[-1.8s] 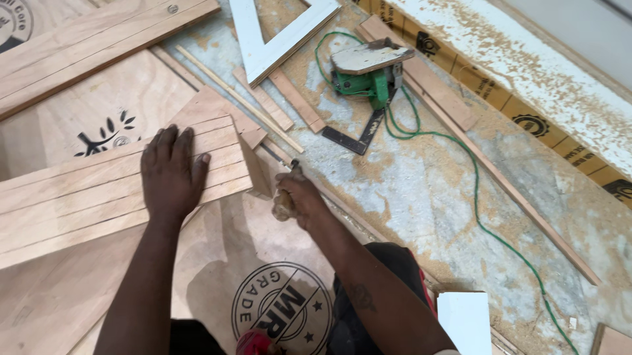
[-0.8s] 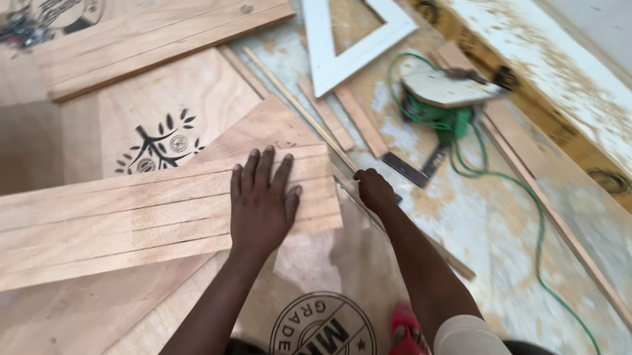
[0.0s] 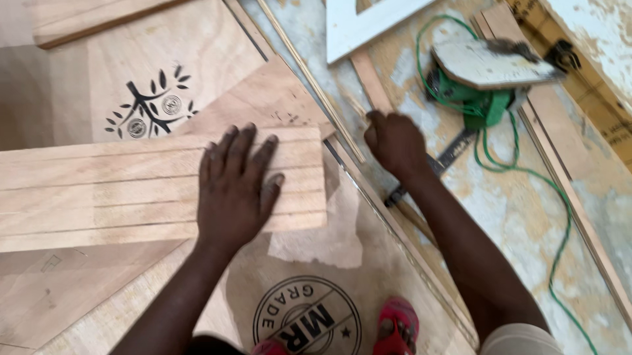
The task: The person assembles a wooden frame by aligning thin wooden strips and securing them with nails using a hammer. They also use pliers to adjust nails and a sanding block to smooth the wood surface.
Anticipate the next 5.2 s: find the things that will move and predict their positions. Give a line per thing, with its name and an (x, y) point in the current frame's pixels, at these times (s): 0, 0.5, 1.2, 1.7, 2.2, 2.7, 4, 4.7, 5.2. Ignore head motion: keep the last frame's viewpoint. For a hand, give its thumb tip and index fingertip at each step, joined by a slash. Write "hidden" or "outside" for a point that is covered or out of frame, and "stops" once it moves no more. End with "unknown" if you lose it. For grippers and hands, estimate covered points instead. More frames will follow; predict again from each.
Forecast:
short plywood strip: (359, 111) (349, 183) (366, 211) (326, 208) (315, 208) (334, 222) hidden hidden hidden
long lined plywood board: (153, 187) (153, 187) (153, 187) (153, 187) (141, 196) (129, 198) stops
small rectangular plywood panel: (311, 171) (311, 171) (311, 171) (311, 171) (294, 170) stops
left hand: (280, 176)/(270, 138) (278, 183)/(270, 146) (280, 183)/(273, 146) (293, 181)/(293, 158) (311, 132)/(293, 141) (308, 137)/(301, 142) (309, 138)/(303, 140) stops
right hand: (371, 134)/(369, 119) (361, 200)/(346, 182) (362, 223)/(366, 199) (327, 219)/(329, 193) (320, 222)/(325, 194) (335, 253)/(340, 217) (296, 228)/(320, 177) stops

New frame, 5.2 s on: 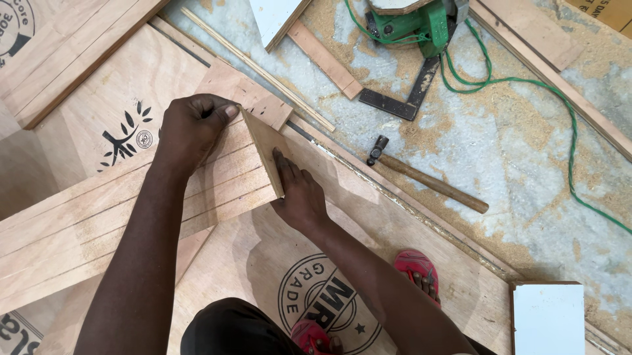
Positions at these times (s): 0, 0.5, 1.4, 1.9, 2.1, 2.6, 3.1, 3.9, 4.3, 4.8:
short plywood strip: hidden hidden (285, 195) (280, 195) (277, 195) (278, 193) (309, 214) (289, 219) (300, 186) (282, 178)
long lined plywood board: (120, 217) (125, 214) (127, 205) (128, 205) (126, 205) (126, 204) (130, 207) (107, 218) (104, 216) (130, 212)
small rectangular plywood panel: (269, 150) (268, 148) (270, 144) (268, 145) (265, 143) (264, 141) (266, 150) hidden hidden (255, 152)
left hand: (235, 109)/(236, 110) (231, 109)/(235, 110) (235, 101)/(235, 104) (240, 100)/(237, 101) (239, 101)/(236, 101) (237, 99)/(238, 98) (235, 98)/(237, 98) (234, 97)/(235, 96) (235, 96)/(236, 95) (231, 103)/(233, 103)
right hand: (272, 200)/(279, 148) (273, 200)/(279, 149) (274, 199)/(288, 158) (285, 190)/(284, 170) (285, 189)/(284, 172) (287, 187)/(284, 169) (327, 244)/(335, 215) (303, 214)/(307, 191) (312, 193)/(310, 163) (305, 183)/(293, 161)

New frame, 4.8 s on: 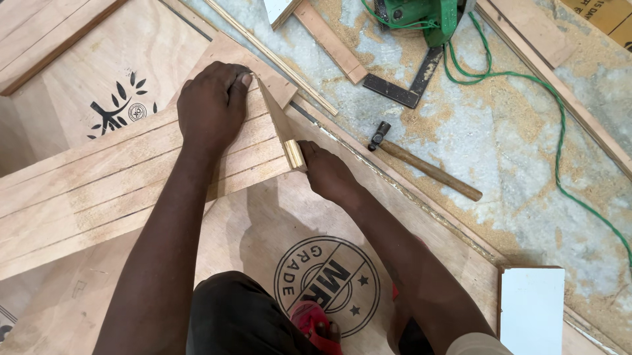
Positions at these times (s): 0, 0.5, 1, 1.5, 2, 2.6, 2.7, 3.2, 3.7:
short plywood strip: (295, 156) (298, 156) (302, 163) (295, 244) (295, 244) (295, 244) (295, 244) (295, 244) (278, 236)
long lined plywood board: (136, 180) (153, 177) (154, 176) (142, 164) (109, 171) (105, 173) (101, 173) (90, 184) (83, 191)
small rectangular plywood panel: (280, 120) (294, 115) (296, 117) (274, 131) (175, 150) (246, 188) (250, 193) (373, 144) (394, 164)
left hand: (246, 75)/(248, 77) (250, 78)/(250, 80) (253, 78)/(251, 81) (256, 73)/(248, 70) (266, 65)/(253, 44) (218, 177)/(227, 160) (208, 170)/(220, 154) (201, 168)/(217, 162) (194, 175)/(215, 159)
right hand: (309, 168)/(298, 145) (318, 172)/(300, 147) (318, 182)/(303, 159) (317, 193)/(324, 183) (301, 170)/(278, 71) (281, 156)/(286, 124) (287, 151)/(289, 125) (417, 151)/(391, 118) (305, 236)/(299, 203)

